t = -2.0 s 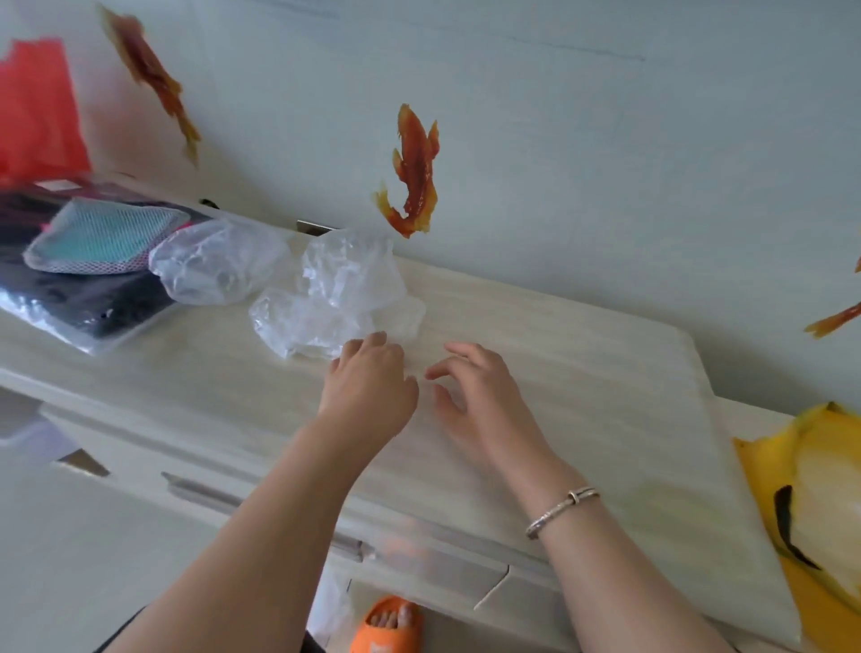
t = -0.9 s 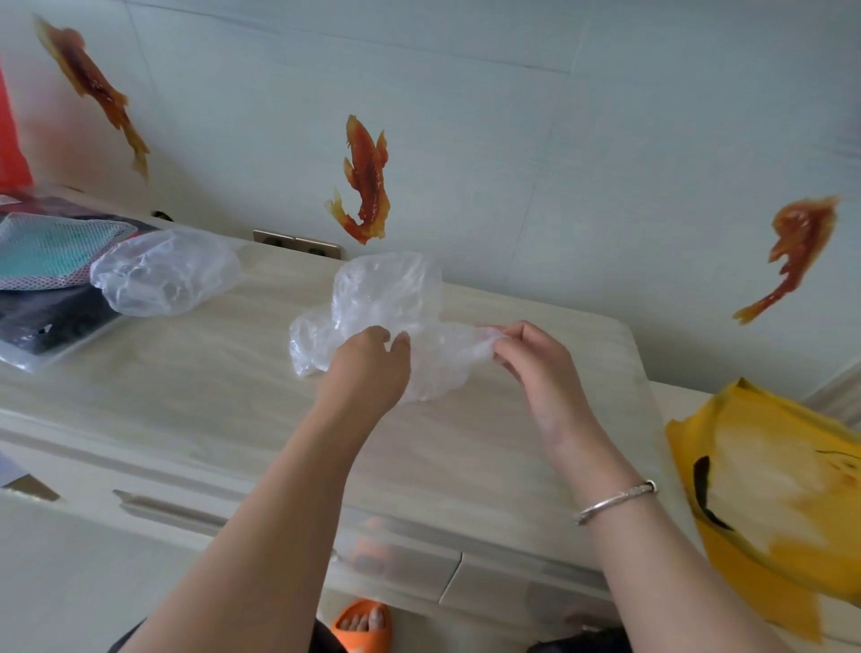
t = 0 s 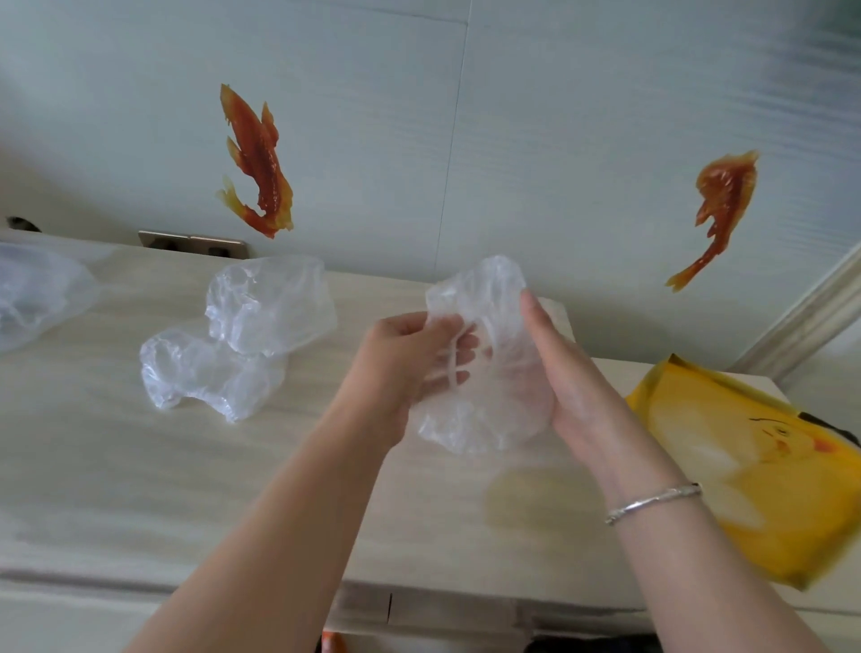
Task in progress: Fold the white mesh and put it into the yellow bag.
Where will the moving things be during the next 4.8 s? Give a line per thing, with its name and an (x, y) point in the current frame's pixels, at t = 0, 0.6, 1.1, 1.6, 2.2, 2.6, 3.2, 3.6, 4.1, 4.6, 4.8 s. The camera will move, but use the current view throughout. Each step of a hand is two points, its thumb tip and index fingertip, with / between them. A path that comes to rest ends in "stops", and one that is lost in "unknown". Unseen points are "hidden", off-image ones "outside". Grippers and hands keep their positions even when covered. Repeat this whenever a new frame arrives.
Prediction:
translucent white mesh cover: (487, 357) (473, 338) (467, 370) (455, 366) (463, 368) (472, 356) (455, 361) (469, 352) (443, 369) (435, 370) (463, 361)
left hand: (463, 321)/(472, 334) (426, 312)/(408, 319) (436, 345)/(453, 321) (446, 347)/(427, 298) (444, 417)/(453, 371) (419, 346)/(417, 371) (391, 347)/(393, 342) (438, 364)/(450, 362) (437, 379)/(442, 344) (401, 363)/(382, 338) (395, 379)/(396, 360)
right hand: (508, 292)/(483, 340) (519, 312)/(518, 337) (502, 326)/(490, 315) (476, 360)/(486, 314) (513, 394)/(494, 385) (522, 342)/(525, 377) (504, 334)/(521, 351) (504, 326)/(515, 320) (454, 372)/(461, 328) (480, 387)/(469, 347) (465, 440)/(447, 388)

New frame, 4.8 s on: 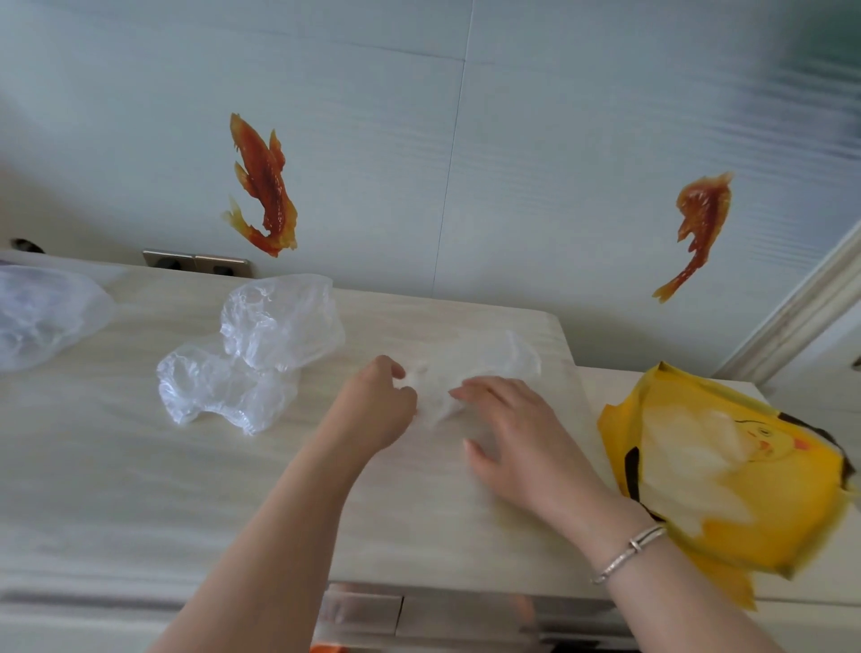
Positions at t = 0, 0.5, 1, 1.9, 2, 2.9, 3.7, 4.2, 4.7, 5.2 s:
translucent white mesh cover: (468, 373) (476, 384) (475, 375) (474, 379) (473, 376) (472, 369) (474, 371) (471, 367) (499, 358) (660, 408)
left hand: (404, 391)/(403, 372) (452, 419)/(464, 381) (454, 382)/(440, 402) (435, 381)/(462, 366) (451, 391)/(470, 372) (452, 351)/(438, 362) (467, 350)/(473, 319) (456, 368)/(452, 330) (485, 333)/(483, 340) (613, 380)/(601, 381)
right hand: (472, 448)/(454, 398) (500, 414)/(498, 428) (497, 377)/(510, 403) (480, 417)/(475, 375) (490, 410)/(475, 372) (494, 354)/(497, 370) (486, 349)/(491, 340) (476, 352)/(488, 350) (521, 333)/(525, 341) (694, 413)/(689, 412)

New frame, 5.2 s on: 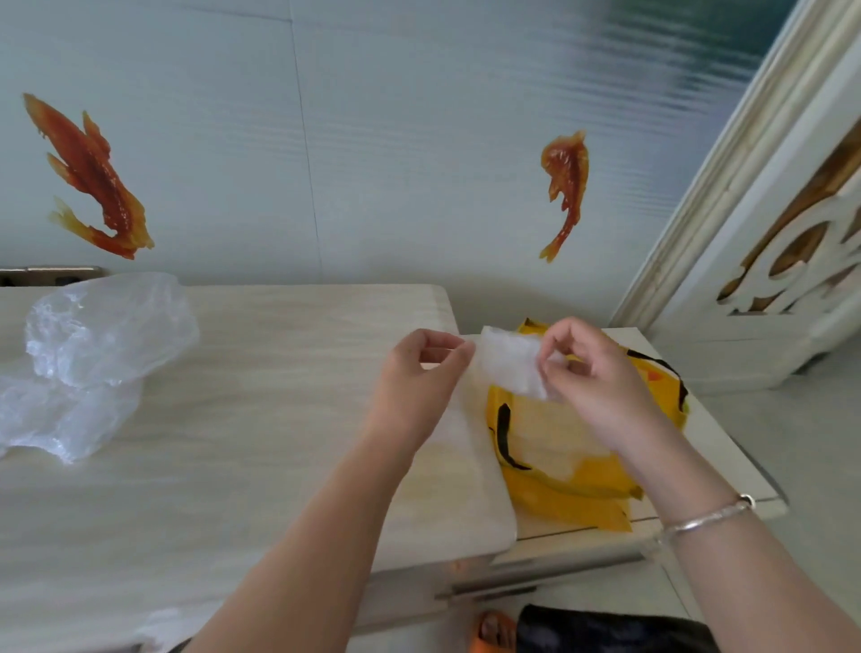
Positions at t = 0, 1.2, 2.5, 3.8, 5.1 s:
translucent white mesh cover: (110, 329) (110, 329) (110, 329) (343, 341) (335, 344)
left hand: (469, 342)/(462, 345) (407, 361)/(409, 364) (35, 408)/(72, 382) (322, 301)/(313, 278) (290, 285)/(292, 309)
right hand: (545, 363)/(536, 362) (478, 356)/(475, 354) (179, 376)/(154, 357) (339, 312)/(326, 342) (334, 301)/(348, 332)

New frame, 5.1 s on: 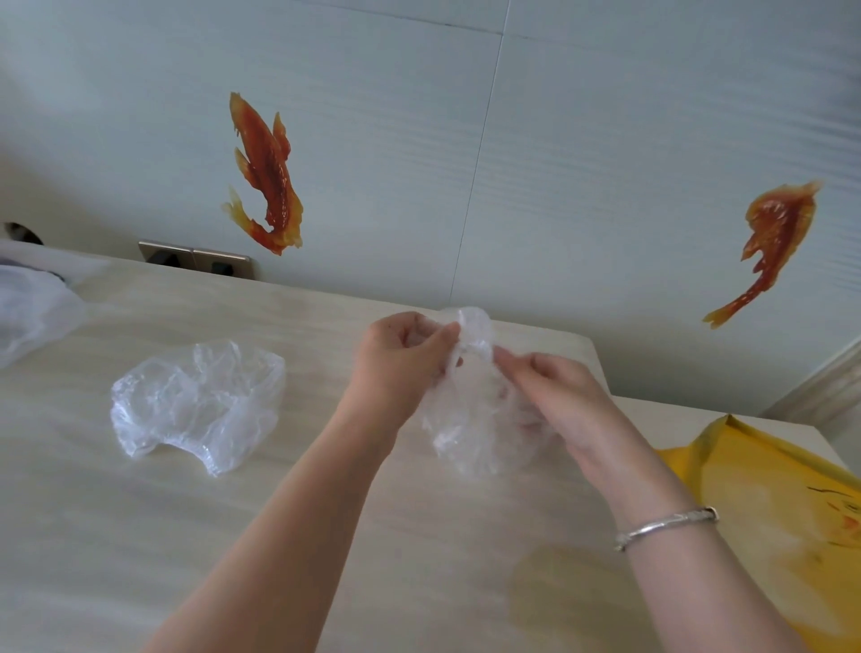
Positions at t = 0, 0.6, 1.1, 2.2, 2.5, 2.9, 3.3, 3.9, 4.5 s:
translucent white mesh cover: (482, 394) (501, 381) (472, 393) (480, 447) (493, 466) (488, 462) (492, 425) (484, 426) (486, 436)
left hand: (452, 323)/(447, 349) (406, 294)/(428, 348) (423, 320)/(416, 350) (470, 496)/(431, 373) (482, 482)/(447, 377) (475, 533)/(472, 425) (439, 417)/(430, 445) (403, 395)/(419, 367) (487, 434)/(492, 383)
right hand: (494, 349)/(503, 386) (541, 329)/(532, 340) (498, 363)/(500, 361) (503, 499)/(507, 399) (505, 514)/(508, 410) (537, 510)/(507, 445) (548, 435)/(540, 470) (548, 401)/(558, 413) (494, 423)/(504, 376)

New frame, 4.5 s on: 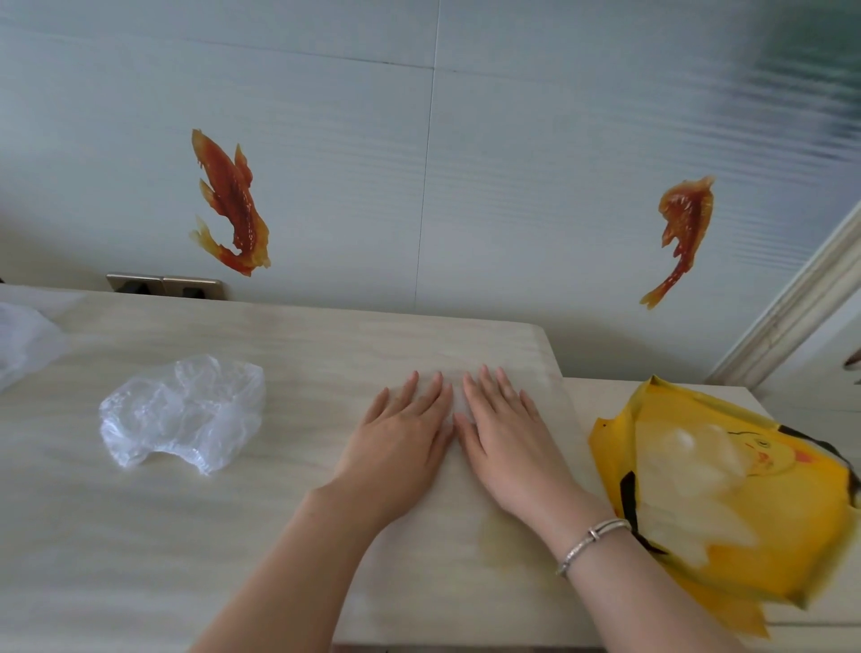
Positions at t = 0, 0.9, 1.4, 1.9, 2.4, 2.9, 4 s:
translucent white mesh cover: (453, 420) (432, 412) (489, 431) (494, 426) (490, 419) (480, 415) (488, 412)
left hand: (451, 415)/(453, 371) (384, 410)/(380, 391) (420, 490)/(425, 456) (464, 457)/(466, 438) (459, 416)/(450, 426) (460, 426)/(451, 419) (499, 448)/(486, 413)
right hand: (457, 405)/(465, 365) (473, 431)/(457, 394) (479, 498)/(450, 449) (502, 446)/(490, 455) (507, 419)/(528, 399) (503, 422)/(489, 416) (505, 433)/(496, 408)

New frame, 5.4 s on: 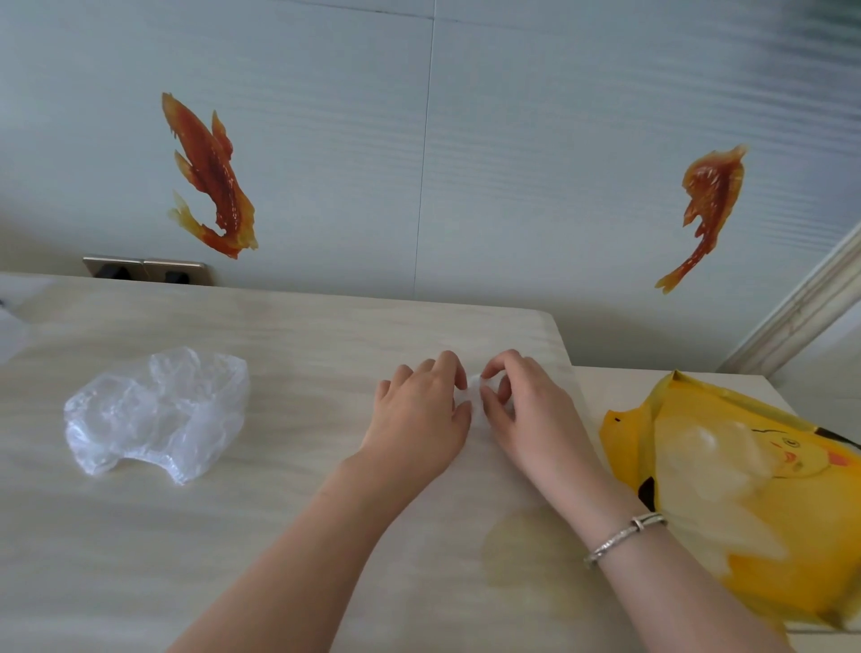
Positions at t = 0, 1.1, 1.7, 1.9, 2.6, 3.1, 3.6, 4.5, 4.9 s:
translucent white mesh cover: (474, 393) (501, 395) (727, 464) (708, 473) hidden hidden hidden hidden hidden
translucent white mesh cover: (157, 413) (157, 413) (157, 413) (157, 413) (157, 413) (157, 413) (302, 379) (454, 392) (424, 358)
left hand: (467, 388)/(463, 372) (486, 377)/(453, 373) (674, 449)/(638, 430) (671, 479)/(646, 452) (567, 436)/(559, 424) (273, 419)/(259, 368) (253, 361)/(259, 372) (416, 306)/(421, 355) (388, 308)/(380, 322)
right hand: (480, 382)/(486, 373) (518, 398)/(531, 392) (758, 482)/(724, 463) (721, 481)/(697, 461) (671, 441)/(647, 430) (362, 445)/(340, 434) (319, 402)/(317, 367) (479, 303)/(470, 334) (458, 326)/(458, 345)

